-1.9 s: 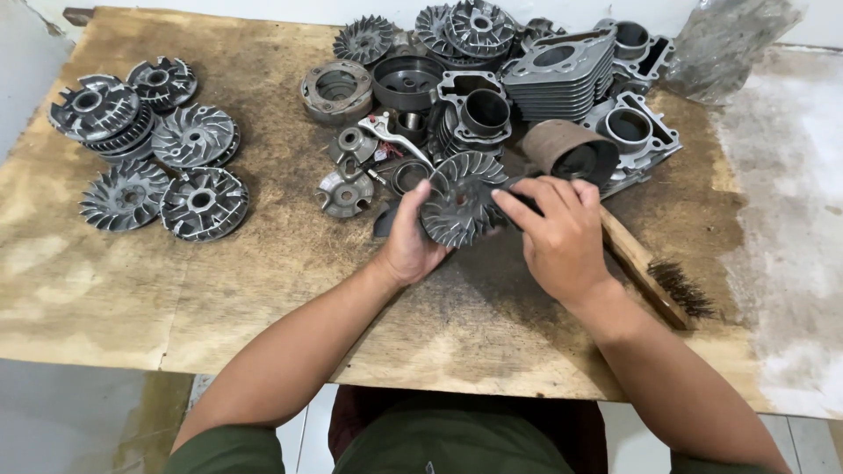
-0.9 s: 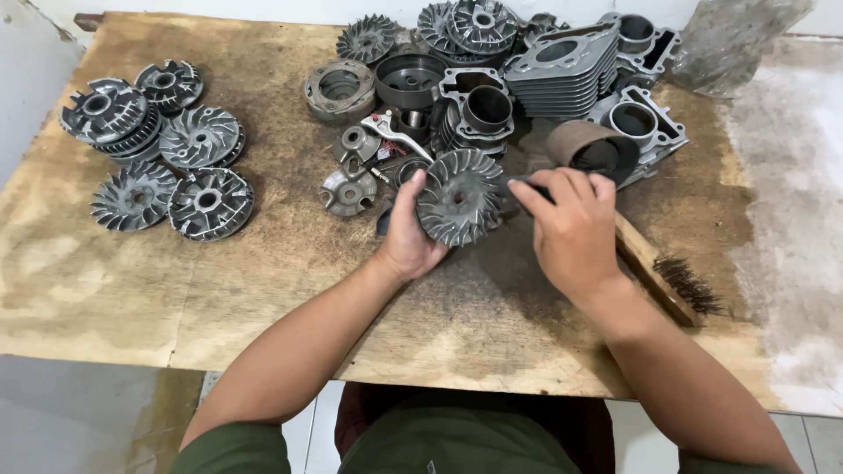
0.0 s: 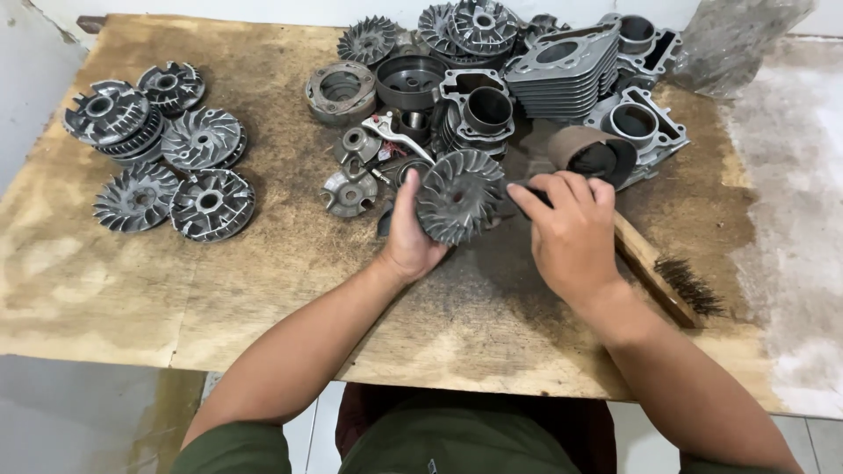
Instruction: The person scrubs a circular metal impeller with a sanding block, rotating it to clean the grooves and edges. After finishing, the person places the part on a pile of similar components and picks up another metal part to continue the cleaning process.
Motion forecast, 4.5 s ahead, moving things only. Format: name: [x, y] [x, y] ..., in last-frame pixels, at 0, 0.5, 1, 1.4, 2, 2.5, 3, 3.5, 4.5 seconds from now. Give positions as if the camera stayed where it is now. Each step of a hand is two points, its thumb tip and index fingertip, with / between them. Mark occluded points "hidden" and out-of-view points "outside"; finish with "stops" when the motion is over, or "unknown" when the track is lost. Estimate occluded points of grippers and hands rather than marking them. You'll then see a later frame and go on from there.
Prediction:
curled roll of brown sandpaper: [586, 161] [573, 164] [590, 167] [575, 169] [569, 167] [562, 169] [582, 170] [556, 174] [565, 179]
left hand: [406, 162]/[454, 152] [411, 164]/[460, 159] [415, 164]/[454, 152] [413, 165]/[449, 152] [414, 162]/[460, 154] [418, 164]/[463, 156] [402, 160]/[446, 145] [419, 176]/[456, 162] [417, 161]/[464, 157]
right hand: [535, 202]/[512, 190] [524, 207]/[499, 191] [538, 203]/[515, 190] [524, 212]/[500, 198] [527, 207]/[498, 189] [520, 209]/[490, 191] [536, 208]/[513, 185] [516, 216]/[488, 198] [521, 219]/[500, 196]

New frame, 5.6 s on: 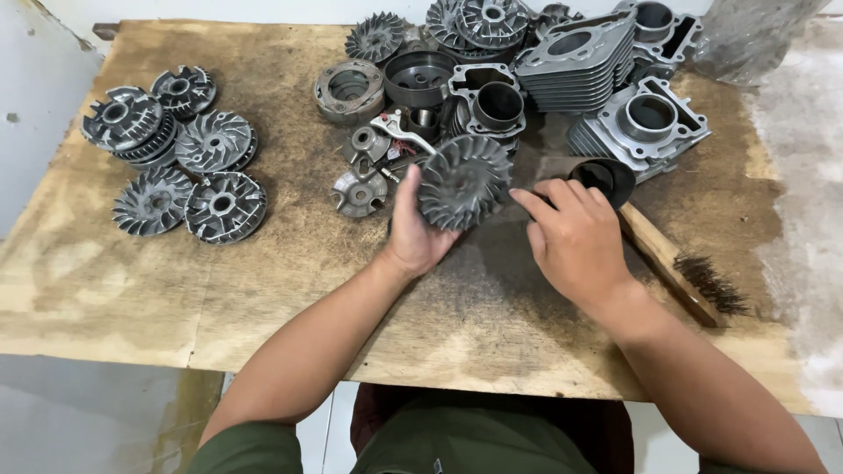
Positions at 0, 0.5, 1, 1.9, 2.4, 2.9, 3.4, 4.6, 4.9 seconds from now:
finned metal impeller: [464, 183] [469, 186] [475, 190] [484, 195] [452, 173] [481, 196] [452, 173] [443, 172] [468, 193]
curled roll of brown sandpaper: [589, 178] [585, 184] [582, 193] [577, 194] [588, 196] [572, 196] [586, 195] [566, 196] [584, 143]
left hand: [411, 151]/[459, 139] [423, 162]/[465, 157] [434, 162]/[473, 153] [445, 182]/[475, 170] [407, 159]/[445, 144] [444, 185]/[474, 174] [405, 162]/[441, 147] [395, 146]/[441, 134] [463, 204]/[469, 193]
right hand: [539, 212]/[520, 195] [531, 218]/[515, 199] [525, 211]/[512, 196] [520, 212]/[507, 196] [530, 216]/[519, 201] [519, 211]/[514, 194] [527, 217]/[522, 200] [511, 224]/[496, 212] [524, 202]/[495, 196]

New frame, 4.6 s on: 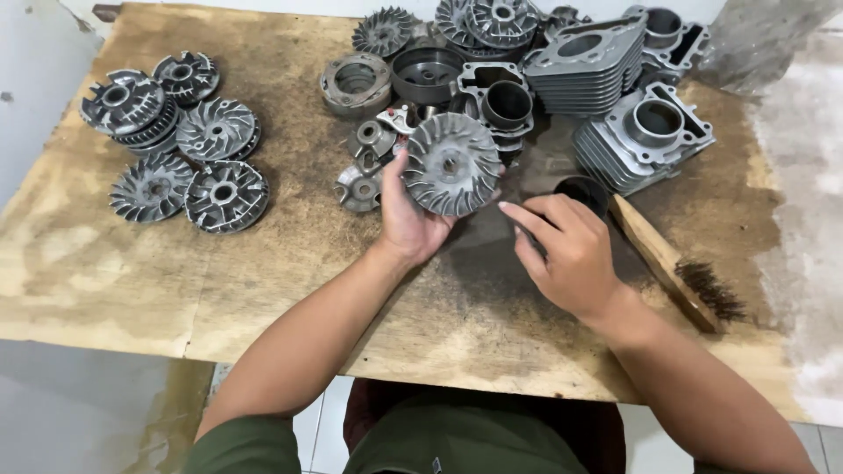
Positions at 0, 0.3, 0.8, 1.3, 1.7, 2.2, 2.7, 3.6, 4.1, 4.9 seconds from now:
finned metal impeller: [450, 165] [474, 187] [452, 171] [458, 172] [460, 173] [468, 174] [470, 187] [469, 178] [472, 188] [467, 182]
curled roll of brown sandpaper: [576, 192] [599, 138] [561, 86] [554, 79] [553, 86] [556, 87] [557, 85] [568, 88] [564, 87] [550, 92]
left hand: [403, 136]/[449, 127] [469, 198]/[475, 187] [413, 147]/[464, 147] [415, 138]/[471, 141] [419, 135]/[474, 143] [445, 146]/[485, 149] [452, 175]/[482, 175] [433, 138]/[484, 147] [436, 149]/[480, 161] [426, 147]/[473, 156]
right hand: [518, 219]/[504, 206] [535, 197]/[505, 189] [505, 161]/[477, 160] [505, 160]/[469, 156] [504, 159]/[473, 152] [507, 159]/[478, 151] [514, 153]/[485, 153] [516, 163]/[494, 154] [511, 172]/[481, 173] [503, 182]/[475, 180]

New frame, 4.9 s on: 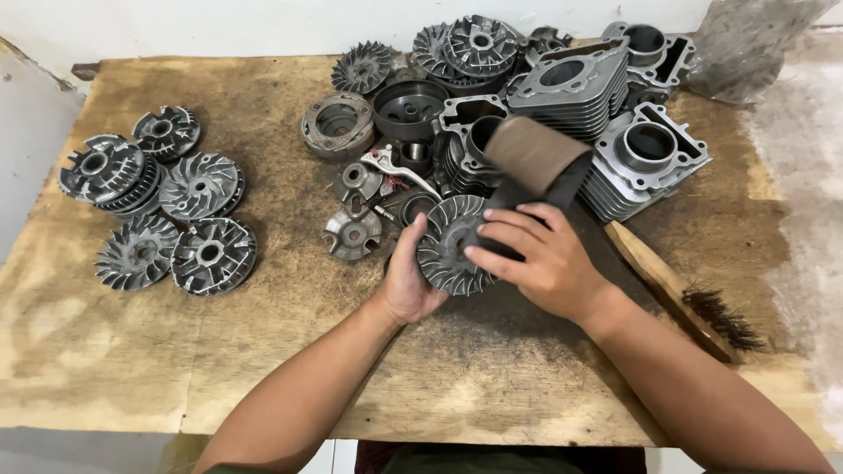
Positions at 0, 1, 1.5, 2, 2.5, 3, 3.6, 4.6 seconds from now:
left hand: [417, 215]/[466, 216] [417, 211]/[465, 208] [422, 215]/[468, 209] [421, 215]/[465, 208] [422, 214]/[463, 208] [424, 211]/[467, 208] [421, 204]/[475, 200] [425, 205]/[474, 210]
right hand: [497, 258]/[468, 253] [508, 242]/[471, 241] [507, 242]/[476, 237] [508, 236]/[477, 225] [496, 266]/[468, 250] [511, 233]/[480, 227] [513, 230]/[481, 223] [502, 245]/[474, 238]

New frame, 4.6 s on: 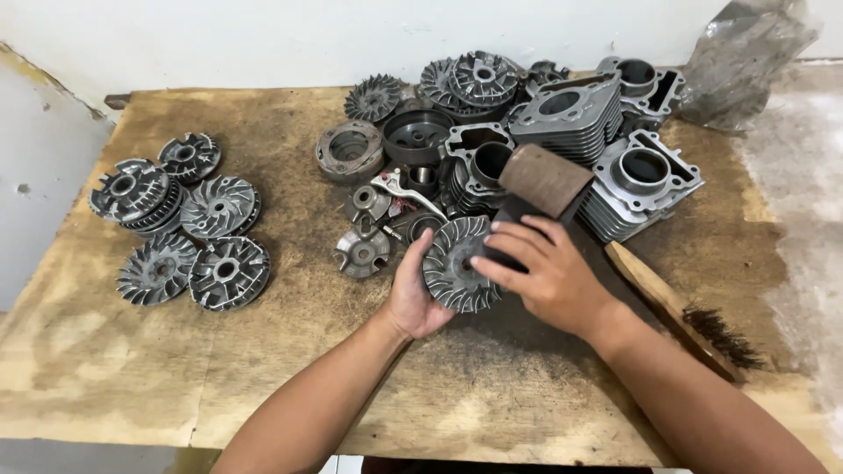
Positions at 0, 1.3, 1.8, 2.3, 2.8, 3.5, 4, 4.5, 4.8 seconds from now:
curled roll of brown sandpaper: [543, 188] [544, 189] [537, 194] [546, 193] [556, 187] [546, 190] [555, 190] [558, 187] [559, 185]
left hand: [429, 228]/[476, 233] [421, 222]/[473, 224] [418, 223]/[471, 229] [420, 231]/[471, 233] [418, 226]/[465, 229] [411, 224]/[464, 225] [422, 233]/[472, 228] [413, 223]/[470, 217] [415, 229]/[471, 221]
right hand: [502, 265]/[475, 259] [513, 253]/[482, 240] [498, 274]/[475, 254] [495, 285]/[475, 262] [515, 256]/[480, 251] [503, 262]/[473, 248] [506, 264]/[477, 251] [515, 262]/[487, 239] [516, 259]/[487, 237]

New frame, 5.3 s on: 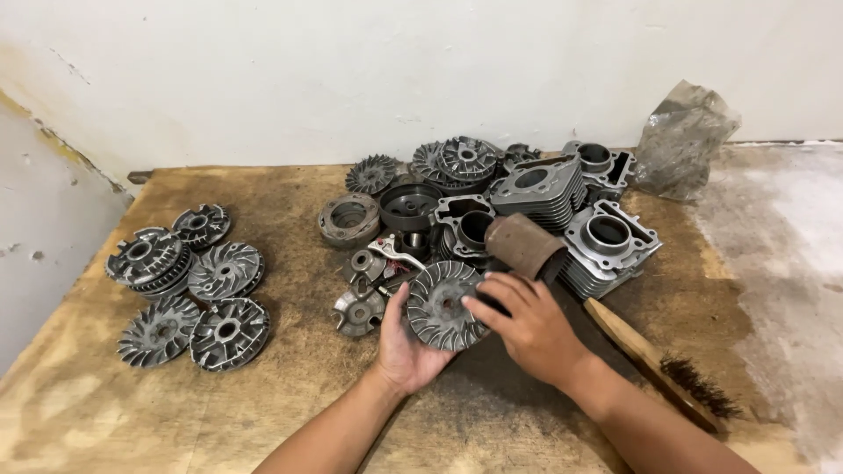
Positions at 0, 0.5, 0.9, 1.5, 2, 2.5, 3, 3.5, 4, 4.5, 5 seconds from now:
curled roll of brown sandpaper: [524, 252] [526, 253] [534, 252] [536, 249] [533, 250] [535, 254] [535, 259] [544, 254] [543, 252] [529, 253] [526, 253]

